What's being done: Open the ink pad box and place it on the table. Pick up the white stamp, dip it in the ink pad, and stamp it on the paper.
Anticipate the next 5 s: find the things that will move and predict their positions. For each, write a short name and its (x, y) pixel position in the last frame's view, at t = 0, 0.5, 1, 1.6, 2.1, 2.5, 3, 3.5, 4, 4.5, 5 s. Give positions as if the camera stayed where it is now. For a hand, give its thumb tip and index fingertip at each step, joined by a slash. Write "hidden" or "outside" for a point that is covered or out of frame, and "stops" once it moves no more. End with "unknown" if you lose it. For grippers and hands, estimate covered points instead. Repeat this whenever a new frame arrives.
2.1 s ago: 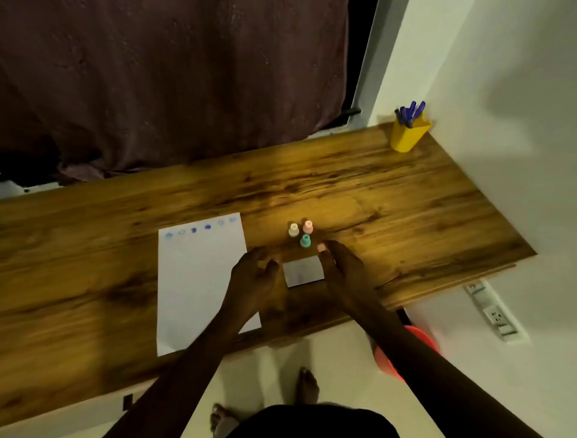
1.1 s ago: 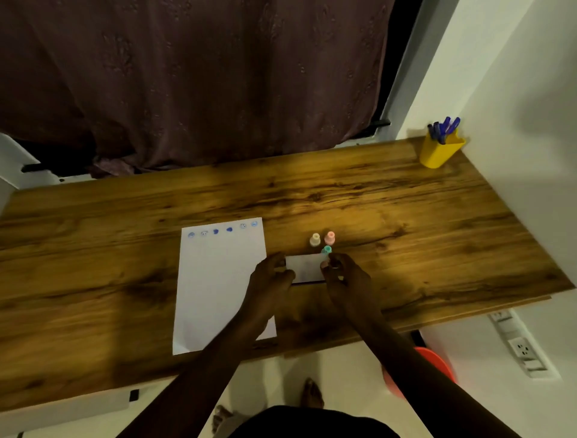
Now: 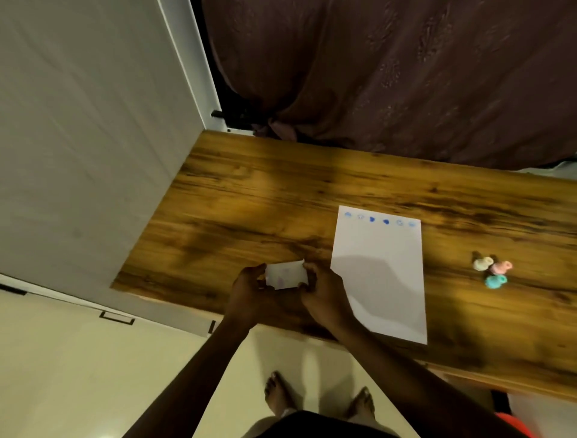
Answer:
white stamp: (483, 264) (483, 264) (483, 264) (483, 264) (483, 264) (483, 264) (483, 264) (485, 263) (475, 256) (441, 243) (378, 234)
left hand: (273, 288)/(273, 270) (278, 291)/(279, 262) (278, 290)/(283, 268) (275, 254)/(284, 251) (278, 246)/(277, 235) (286, 242)/(289, 234) (393, 255)/(392, 244) (454, 277)/(451, 265) (457, 271)/(454, 260) (446, 247)/(441, 227) (367, 240)/(366, 228)
right hand: (297, 284)/(303, 263) (297, 289)/(306, 266) (297, 286)/(310, 260) (301, 283)/(309, 258) (303, 270)/(307, 258) (312, 273)/(319, 256) (426, 259)/(429, 248) (497, 268)/(496, 246) (486, 254)/(486, 250) (466, 229)/(457, 237) (392, 235)/(386, 226)

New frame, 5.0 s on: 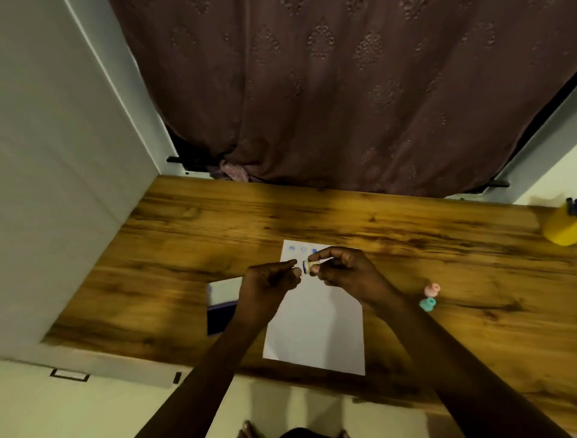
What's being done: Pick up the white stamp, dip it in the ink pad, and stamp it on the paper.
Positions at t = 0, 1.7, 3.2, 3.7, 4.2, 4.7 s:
white stamp: (309, 266) (216, 315) (292, 256) (296, 245) (327, 279) (371, 308)
white stamp cap: (297, 271) (180, 292) (231, 283) (233, 279) (302, 290) (362, 307)
left hand: (294, 274)/(294, 262) (183, 293)/(186, 287) (231, 284)/(234, 276) (234, 284)/(236, 278) (299, 287)/(303, 279) (360, 301)/(367, 295)
right hand: (314, 268)/(309, 260) (214, 315)/(216, 306) (288, 261)/(296, 251) (289, 246)/(302, 245) (327, 283)/(324, 276) (370, 312)/(368, 301)

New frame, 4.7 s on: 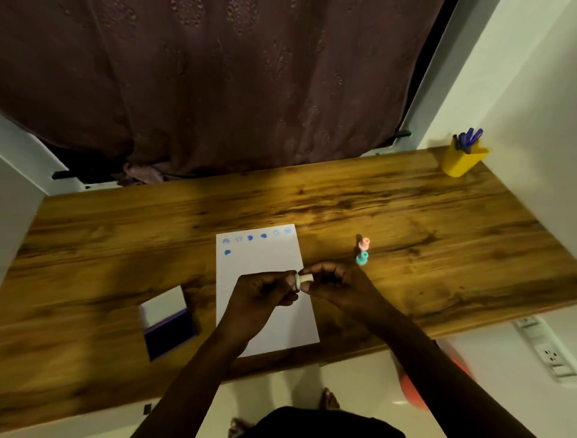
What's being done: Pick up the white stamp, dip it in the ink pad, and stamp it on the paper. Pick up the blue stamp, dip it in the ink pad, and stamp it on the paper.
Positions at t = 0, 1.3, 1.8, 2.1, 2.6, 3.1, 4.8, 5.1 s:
white stamp: (305, 280) (353, 300) stops
teal blue stamp: (362, 258) (362, 258) (362, 256) (358, 255) (310, 271) (269, 276) (181, 334) (180, 333)
teal stamp cap: hidden hidden hidden hidden hidden (242, 286) (125, 327) (130, 321)
left hand: (292, 277)/(298, 269) (325, 289)/(330, 287) (321, 285)/(323, 281) (312, 285)/(317, 279) (306, 276)/(305, 257) (241, 287)/(240, 275) (126, 329)/(129, 316) (125, 328)/(129, 315)
right hand: (305, 284)/(300, 275) (352, 302)/(353, 293) (362, 258)/(363, 243) (356, 256)/(360, 255) (313, 264)/(311, 267) (268, 281)/(265, 268) (183, 328)/(183, 331) (176, 331)/(174, 322)

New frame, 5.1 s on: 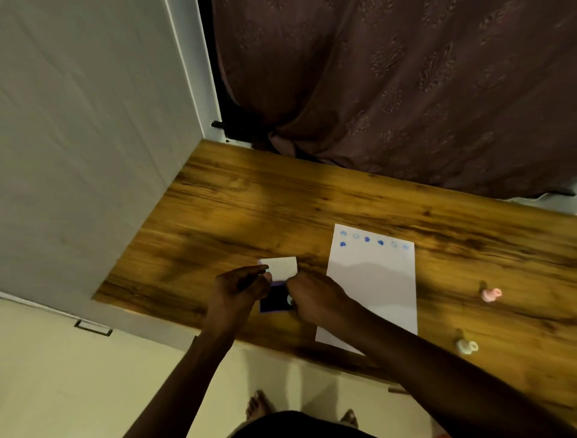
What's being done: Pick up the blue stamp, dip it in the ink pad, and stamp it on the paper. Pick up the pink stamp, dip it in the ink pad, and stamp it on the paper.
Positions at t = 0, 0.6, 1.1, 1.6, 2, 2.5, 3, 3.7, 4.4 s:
teal blue stamp: (290, 300) (361, 242) (356, 243) (356, 242) (384, 225) (432, 306) (474, 328) (525, 353) hidden
teal stamp cap: (268, 273) (297, 281) (296, 277) (301, 277) (327, 282) (414, 306) (463, 325) hidden hidden
left hand: (265, 277)/(267, 267) (296, 287)/(297, 278) (296, 283)/(291, 275) (301, 285)/(295, 272) (326, 290)/(333, 280) (410, 302)/(422, 292) (458, 320)/(470, 311) (474, 339)/(481, 327) (459, 325)/(467, 320)
right hand: (294, 298)/(291, 288) (357, 243)/(363, 236) (354, 244)/(358, 236) (354, 245)/(360, 233) (378, 227)/(387, 225) (426, 310)/(424, 298) (462, 333)/(459, 317) (522, 356)/(523, 351) (491, 350)/(496, 332)

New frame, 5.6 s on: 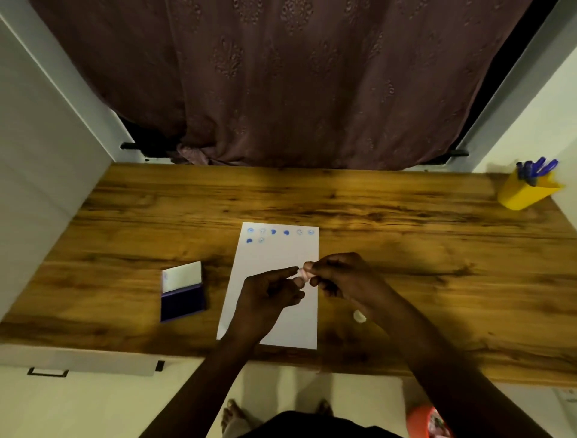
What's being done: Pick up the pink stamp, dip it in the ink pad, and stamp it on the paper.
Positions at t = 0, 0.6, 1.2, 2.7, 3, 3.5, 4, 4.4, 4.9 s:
pink stamp: (306, 274) (244, 280) (174, 300) (188, 276) (265, 238) (275, 237) (275, 238) (274, 237) (276, 211)
pink stamp cap: hidden (229, 283) (105, 315) (137, 287) (177, 283) (193, 275) (200, 271) (199, 264) (217, 263)
left hand: (299, 281)/(299, 259) (228, 287)/(229, 280) (101, 319)/(110, 315) (135, 293)/(143, 289) (176, 287)/(180, 283) (193, 278)/(195, 275) (199, 273)/(200, 271) (197, 265)/(199, 261) (217, 265)/(221, 263)
right hand: (307, 262)/(307, 272) (236, 281)/(233, 272) (157, 303)/(165, 294) (168, 286)/(179, 280) (253, 239)/(261, 238) (267, 236)/(273, 230) (268, 240)/(272, 232) (267, 237)/(273, 229) (267, 207)/(273, 212)

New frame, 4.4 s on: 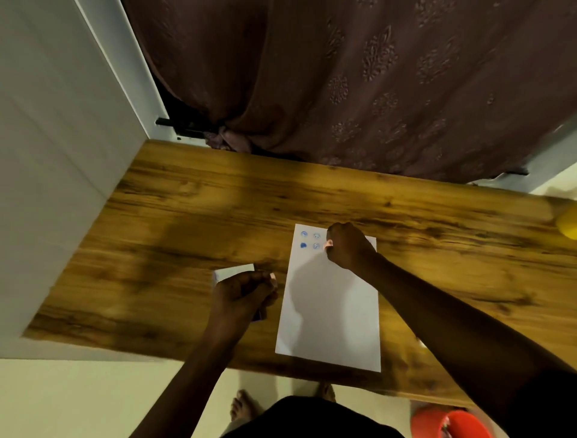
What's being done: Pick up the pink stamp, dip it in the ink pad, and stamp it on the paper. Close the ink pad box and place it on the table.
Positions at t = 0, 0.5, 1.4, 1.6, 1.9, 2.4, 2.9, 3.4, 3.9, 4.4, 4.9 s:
ink pad box with white lid: (234, 275) (234, 275) (234, 275) (234, 275) (234, 275) (234, 275) (234, 275) (234, 275) (234, 275) (237, 295) (238, 295)
pink stamp: (328, 245) (351, 224) (372, 304) (378, 307) (427, 300) (435, 321) stops
pink stamp cap: (272, 277) (296, 280) (370, 304) (378, 307) hidden hidden hidden hidden hidden hidden hidden
left hand: (271, 279)/(273, 275) (296, 282)/(300, 280) (368, 308)/(375, 291) (374, 312)/(385, 297) (387, 309)/(389, 291) (383, 304)/(388, 293) (373, 301)/(378, 290) (309, 288)/(316, 279) (212, 299)/(217, 293) (206, 295)/(211, 292) (204, 300)/(214, 287)
right hand: (326, 246)/(331, 238) (350, 222)/(351, 226) (377, 304)/(370, 302) (390, 305)/(381, 313) (428, 303)/(431, 300) (444, 322)/(450, 327) (443, 324)/(438, 302) (359, 275)/(356, 268) (266, 280)/(271, 275) (250, 279)/(256, 276) (255, 282)/(254, 274)

